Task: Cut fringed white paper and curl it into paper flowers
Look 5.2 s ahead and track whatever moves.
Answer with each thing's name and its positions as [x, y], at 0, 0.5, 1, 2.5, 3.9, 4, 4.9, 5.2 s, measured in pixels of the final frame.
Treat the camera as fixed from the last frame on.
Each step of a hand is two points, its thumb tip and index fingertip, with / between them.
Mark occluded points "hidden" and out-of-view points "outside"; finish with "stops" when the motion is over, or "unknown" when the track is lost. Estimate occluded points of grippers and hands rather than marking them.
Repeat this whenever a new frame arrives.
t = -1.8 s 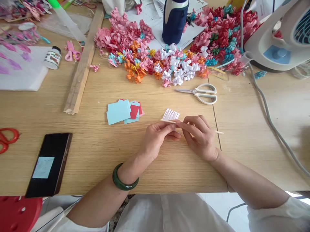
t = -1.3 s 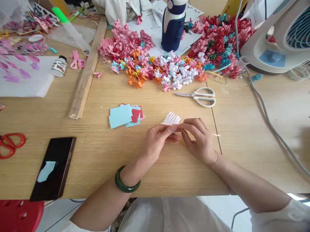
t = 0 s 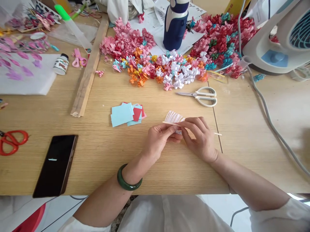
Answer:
fringed white paper: [174, 120] [174, 120] [175, 119] [176, 121] [176, 118] [176, 117] [171, 116] [168, 114]
thin wooden stick: [192, 128] [192, 127] [193, 127] [189, 129] [192, 126] [192, 126] [198, 122] [208, 114]
left hand: [179, 124]/[180, 126] [178, 125]/[180, 125] [177, 125]/[179, 125] [175, 126]/[175, 120] [175, 127]/[177, 125] [175, 127]/[177, 125] [173, 127]/[175, 127] [171, 124]/[173, 126]
right hand: [183, 127]/[178, 123] [185, 128]/[175, 123] [185, 127]/[176, 123] [180, 129]/[177, 126] [180, 128]/[177, 127] [180, 128]/[177, 127] [190, 123]/[188, 125] [200, 114]/[200, 116]

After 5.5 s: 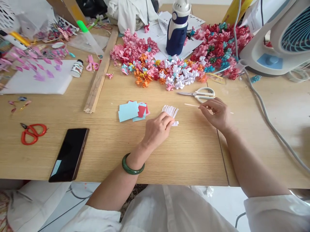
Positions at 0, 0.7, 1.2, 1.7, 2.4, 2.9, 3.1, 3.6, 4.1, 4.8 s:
fringed white paper: [170, 114] [175, 116] [177, 119] [179, 123] [177, 121] [179, 118] stops
thin wooden stick: [208, 108] [194, 126] [194, 122] [193, 124] [189, 119] [189, 116] [190, 116] [190, 117] [194, 118] [195, 116]
left hand: [173, 120]/[173, 123] [178, 124]/[181, 123] [181, 127]/[184, 125] [175, 118]/[177, 119] [167, 110]/[169, 114] [143, 158]/[146, 150] [136, 162]/[139, 150] [139, 159]/[141, 148] stops
right hand: [201, 107]/[200, 110] [187, 118]/[182, 112] [187, 119]/[180, 115] [187, 121]/[179, 118] [188, 119]/[179, 115] [187, 116]/[179, 113] [187, 116]/[180, 113] [186, 116]/[180, 113] [190, 116]/[183, 112] [192, 114]/[186, 110]

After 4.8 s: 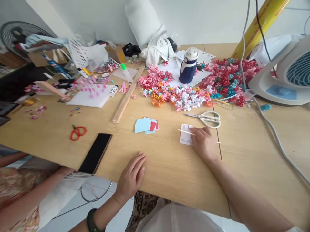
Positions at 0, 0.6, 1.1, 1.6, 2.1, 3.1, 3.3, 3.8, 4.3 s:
thin wooden stick: [198, 136] [202, 131] [203, 131] [203, 132] [201, 134] [201, 135] [201, 135] [196, 138] [195, 140]
left hand: [143, 168]/[148, 157] [144, 168]/[146, 156] [143, 168]/[147, 158] [142, 166]/[147, 158] [145, 162]/[149, 159] [185, 131]/[190, 130] [184, 131]/[188, 131] [187, 131]/[188, 127] [187, 129]/[189, 132]
right hand: [195, 134]/[190, 129] [197, 131]/[194, 125] [198, 130]/[195, 125] [197, 130]/[194, 126] [197, 133]/[192, 128] [198, 132]/[190, 128] [198, 133]/[190, 129] [195, 137]/[185, 132] [194, 139]/[184, 135]

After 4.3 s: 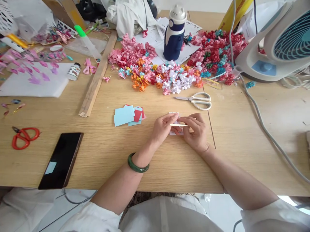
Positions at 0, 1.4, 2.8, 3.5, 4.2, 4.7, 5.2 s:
fringed white paper: [176, 125] [174, 132] [174, 127] [176, 131] stops
left hand: [180, 114]/[181, 117] [181, 118]/[179, 119] [174, 117]/[173, 109] [181, 119]/[181, 120] [183, 118]/[180, 122] stops
right hand: [188, 125]/[176, 121] [185, 117]/[181, 117] [184, 117]/[179, 119] [184, 119]/[180, 119] stops

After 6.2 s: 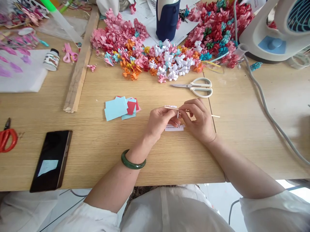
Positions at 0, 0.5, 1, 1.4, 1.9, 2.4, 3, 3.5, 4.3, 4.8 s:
fringed white paper: [173, 121] [173, 120] [173, 119] [174, 120] [173, 118] [172, 115] [174, 116] [175, 117] [176, 111] [177, 111]
left hand: [179, 109]/[180, 113] [181, 107]/[179, 112] [179, 109]/[179, 108] [179, 110]/[179, 107] [180, 109]/[179, 100] [178, 109]/[179, 109] [181, 109]/[178, 112] [179, 110]/[178, 112] [179, 109]/[178, 106] [179, 106]/[178, 107]

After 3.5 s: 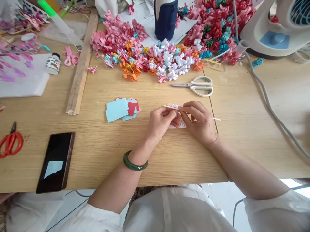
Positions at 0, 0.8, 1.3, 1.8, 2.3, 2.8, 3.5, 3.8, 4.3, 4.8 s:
fringed white paper: [176, 117] [177, 111] [177, 111] [178, 110] [177, 108] [177, 107] [176, 106] [177, 107] [177, 106] [174, 105]
left hand: [179, 110]/[178, 112] [179, 109]/[179, 106] [179, 106]/[178, 107] [177, 105]/[177, 110] [174, 111]/[177, 107] [176, 107]/[177, 109] [176, 110]/[176, 108] [175, 108]/[176, 108] [175, 111]/[176, 110] [173, 113]/[175, 115]

